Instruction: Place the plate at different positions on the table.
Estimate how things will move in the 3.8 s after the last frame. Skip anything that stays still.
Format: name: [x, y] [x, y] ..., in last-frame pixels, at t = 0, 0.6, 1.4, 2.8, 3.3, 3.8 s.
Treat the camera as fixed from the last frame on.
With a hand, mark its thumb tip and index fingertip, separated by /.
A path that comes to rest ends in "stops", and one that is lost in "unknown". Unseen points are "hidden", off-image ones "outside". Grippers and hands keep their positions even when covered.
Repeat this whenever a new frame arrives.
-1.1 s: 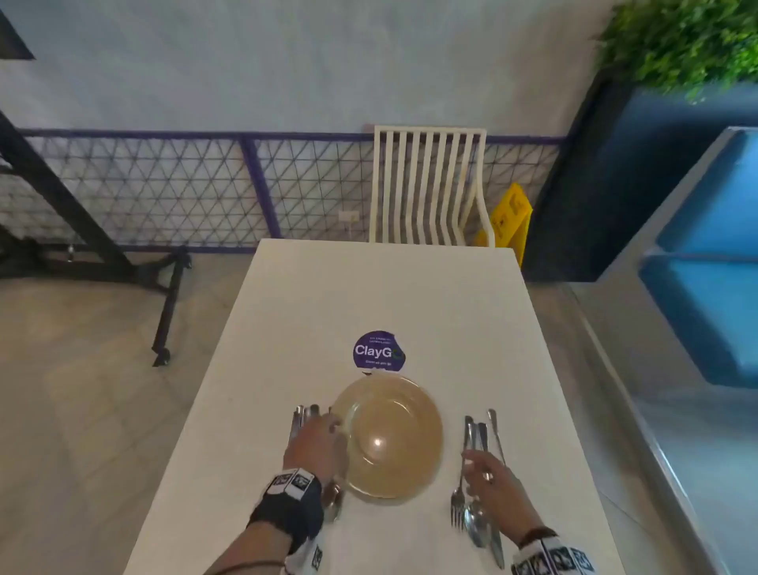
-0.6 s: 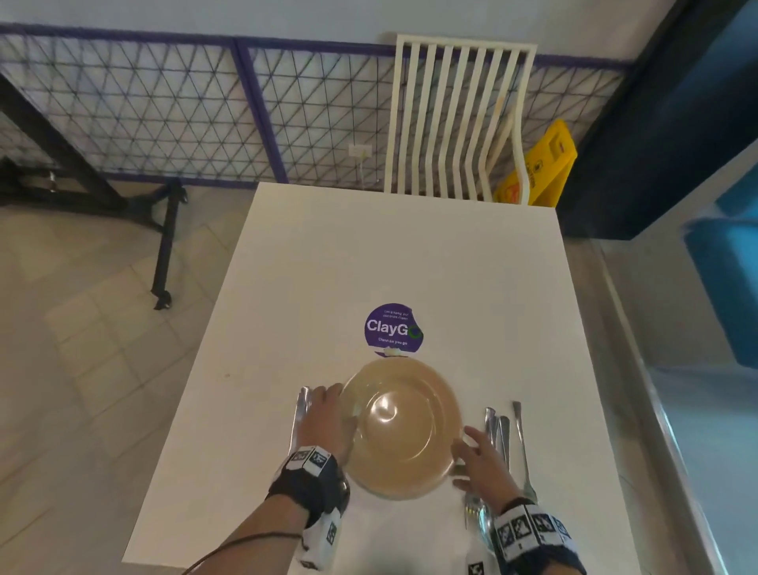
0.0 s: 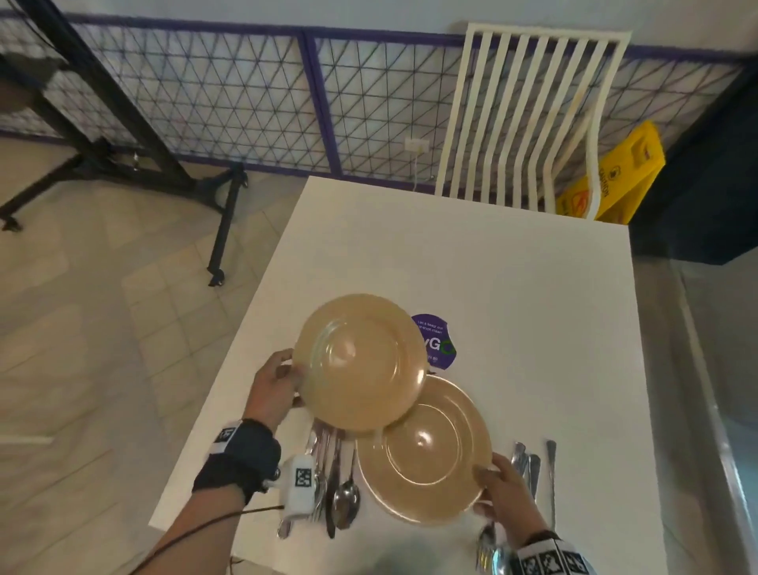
tan round plate: [360, 362] [302, 315] [293, 310] stops
tan round plate: [424, 449] [436, 450] [435, 434] [483, 239] [466, 233] [468, 232]
tan round plate: hidden hidden hidden [585, 371] [582, 378] [579, 386]
left hand: [301, 368]/[305, 355] [262, 343]/[263, 332] [374, 414]/[375, 402] [437, 250]/[436, 241] [421, 246]/[427, 245] [416, 263]/[420, 257]
right hand: [476, 471]/[471, 460] [485, 473]/[479, 455] [496, 457]/[484, 444] [642, 416]/[633, 404] unknown

